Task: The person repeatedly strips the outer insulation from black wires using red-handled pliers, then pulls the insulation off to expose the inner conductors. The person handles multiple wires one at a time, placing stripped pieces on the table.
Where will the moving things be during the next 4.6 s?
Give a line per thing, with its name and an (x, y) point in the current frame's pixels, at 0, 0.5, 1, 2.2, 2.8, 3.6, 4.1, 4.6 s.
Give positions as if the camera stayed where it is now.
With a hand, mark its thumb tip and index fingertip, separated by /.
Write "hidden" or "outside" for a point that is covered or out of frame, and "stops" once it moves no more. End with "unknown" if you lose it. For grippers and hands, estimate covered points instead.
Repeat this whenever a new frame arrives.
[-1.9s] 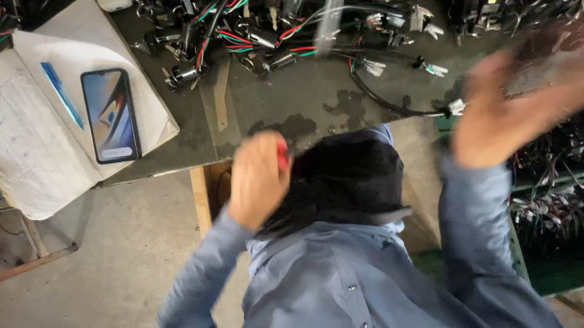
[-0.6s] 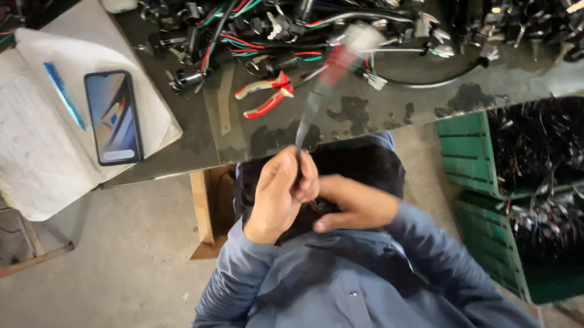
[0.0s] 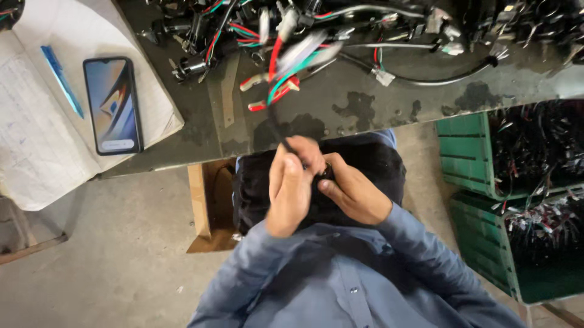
red-handled pliers: (283, 82) (283, 82) (283, 82) (294, 88) (325, 174) (315, 177) (318, 177) (334, 118)
key switch with black cable: (276, 123) (259, 183) (266, 155) (319, 92) (286, 124) (277, 123) (289, 127) (566, 104)
key switch with black cable: (367, 46) (367, 46) (367, 46) (377, 48) (361, 57) stops
left hand: (292, 151)/(311, 155) (315, 170)/(305, 151) (318, 179)/(309, 158) (298, 111)/(284, 85) (330, 188)/(324, 173) (326, 189)/(315, 186) (322, 185)/(316, 167) (333, 136)/(318, 119)
right hand: (320, 181)/(318, 163) (317, 179)/(319, 156) (315, 190)/(314, 166) (345, 162)/(345, 142) (341, 180)/(330, 154) (326, 167)/(331, 147) (339, 177)/(345, 158) (535, 80)/(580, 60)

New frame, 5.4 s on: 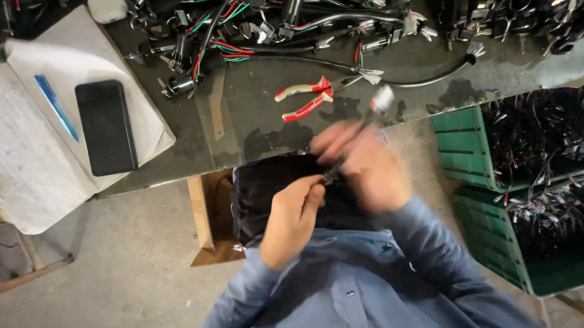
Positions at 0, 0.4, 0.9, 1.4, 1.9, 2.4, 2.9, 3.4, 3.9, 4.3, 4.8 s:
red-handled pliers: (318, 94) (318, 94) (318, 94) (318, 94) (318, 94) (318, 94) (316, 176) (305, 180) (307, 181) (307, 186) (302, 184)
key switch with black cable: (347, 150) (259, 141) (246, 130) (247, 127) (238, 146) (319, 115) (287, 123) (263, 128) (264, 136) (253, 188) (359, 148)
left hand: (323, 185)/(325, 179) (264, 172)/(284, 180) (294, 166)/(296, 151) (303, 175)/(294, 156) (305, 181)/(307, 168) (326, 140)/(299, 87) (324, 188)/(316, 174) (303, 189)/(297, 182) (314, 189)/(304, 179) (317, 179)/(309, 165) (307, 184)/(296, 176)
right hand: (366, 131)/(345, 147) (305, 208)/(301, 192) (317, 184)/(312, 170) (309, 187)/(306, 163) (313, 183)/(318, 169) (341, 168)/(339, 156) (349, 180)/(337, 152) (321, 170)/(318, 153) (323, 173)/(326, 153) (332, 213)/(328, 193) (362, 159)/(363, 146)

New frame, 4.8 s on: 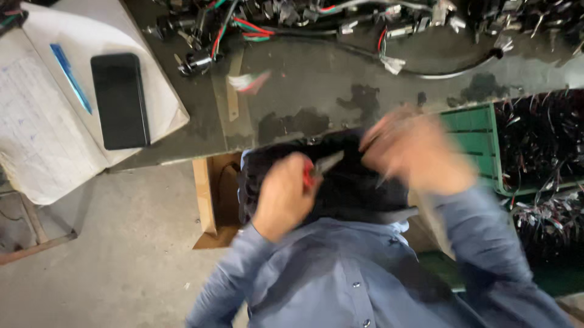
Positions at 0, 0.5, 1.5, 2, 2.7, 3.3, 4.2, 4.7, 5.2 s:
red-handled pliers: (312, 171) (276, 71) (276, 71) (276, 71) (276, 71) (276, 71) (276, 71) (276, 71) (265, 130)
key switch with black cable: (228, 15) (256, 45) (305, 94) (314, 144) (309, 137) (291, 101) (267, 115) (278, 145) (335, 85)
right hand: (377, 148)/(378, 134) (364, 63)/(374, 42) (308, 197)/(303, 173) (335, 151)/(320, 169) (366, 147)/(338, 143) (323, 171)/(320, 156) (326, 170)/(330, 156) (339, 180)/(334, 174) (351, 150)/(349, 133)

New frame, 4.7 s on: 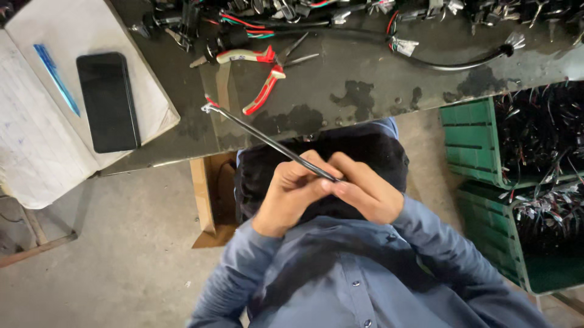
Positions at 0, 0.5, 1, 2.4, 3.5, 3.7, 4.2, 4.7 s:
red-handled pliers: (270, 68) (260, 128) (332, 164) (322, 174) (283, 93) stops
key switch with black cable: (274, 144) (333, 79) (293, 115) (272, 167) hidden hidden hidden hidden
key switch with black cable: (427, 65) (427, 65) (427, 65) (427, 65) (480, 81) (419, 138) (363, 156) (305, 115)
key switch with black cable: (308, 32) (308, 32) (308, 32) (308, 32) (388, 16) (392, 34) stops
left hand: (330, 178)/(332, 164) (271, 138)/(259, 131) (338, 171)/(334, 154) (329, 166)/(321, 154) (370, 153)/(379, 114) (386, 152)/(388, 135) (336, 178)/(336, 170) (297, 144)/(315, 156)
right hand: (337, 180)/(332, 173) (349, 148)/(347, 130) (348, 174)/(334, 148) (347, 195)/(350, 181) (479, 119)/(485, 113) (418, 140)/(461, 118) (355, 143)/(347, 142) (312, 198)/(312, 178)

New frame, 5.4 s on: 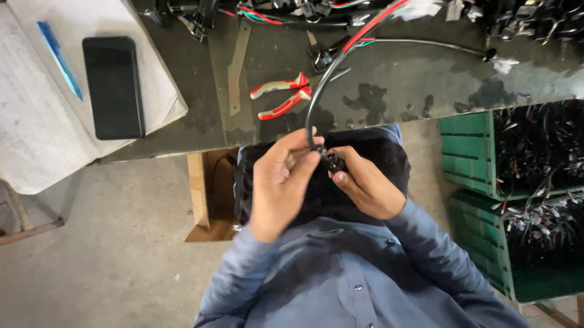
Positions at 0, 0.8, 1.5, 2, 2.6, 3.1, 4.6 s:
red-handled pliers: (296, 91) (296, 91) (296, 91) (296, 91) (305, 183) (306, 177) (317, 181)
key switch with black cable: (317, 96) (286, 109) (272, 129) (275, 157) (319, 110) (299, 123) (289, 118)
left hand: (317, 157)/(320, 139) (320, 172)/(308, 152) (333, 183)/(330, 158) (329, 192)/(331, 182) (317, 192)/(310, 179) (317, 188)/(309, 172) (325, 187)/(313, 180)
right hand: (332, 175)/(328, 156) (325, 183)/(325, 158) (333, 186)/(333, 165) (336, 191)/(334, 187) (345, 167)/(342, 149) (331, 170)/(326, 142) (330, 171)/(338, 157)

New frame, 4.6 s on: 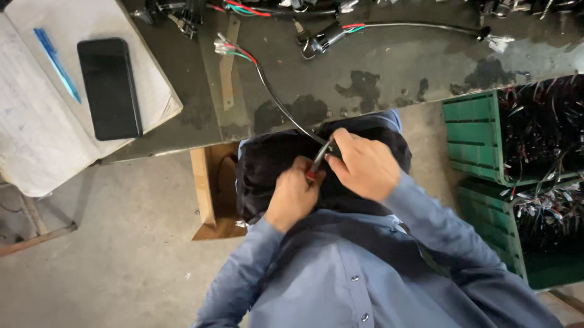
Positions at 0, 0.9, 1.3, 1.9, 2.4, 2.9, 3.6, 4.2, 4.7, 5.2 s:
red-handled pliers: (314, 169) (231, 65) (231, 65) (231, 65) (231, 65) (231, 65) (231, 65) (231, 65) (231, 65) (254, 136)
key switch with black cable: (399, 24) (366, 106) (343, 142) (283, 110) (257, 138) (342, 140) (263, 117) (254, 127) (266, 132) (342, 69)
left hand: (323, 176)/(312, 170) (344, 145)/(332, 96) (332, 162)/(336, 166) (289, 141)/(307, 155) (274, 164)/(298, 170) (326, 154)/(323, 173) (308, 152)/(297, 130) (321, 165)/(322, 151) (329, 171)/(331, 160) (272, 145)/(263, 140)
right hand: (327, 159)/(334, 144) (342, 161)/(338, 149) (369, 132)/(357, 132) (317, 182)/(309, 157) (309, 171)/(311, 150) (401, 104)/(354, 108) (319, 165)/(318, 148) (320, 166)/(324, 152) (331, 173)/(327, 168) (349, 144)/(347, 129)

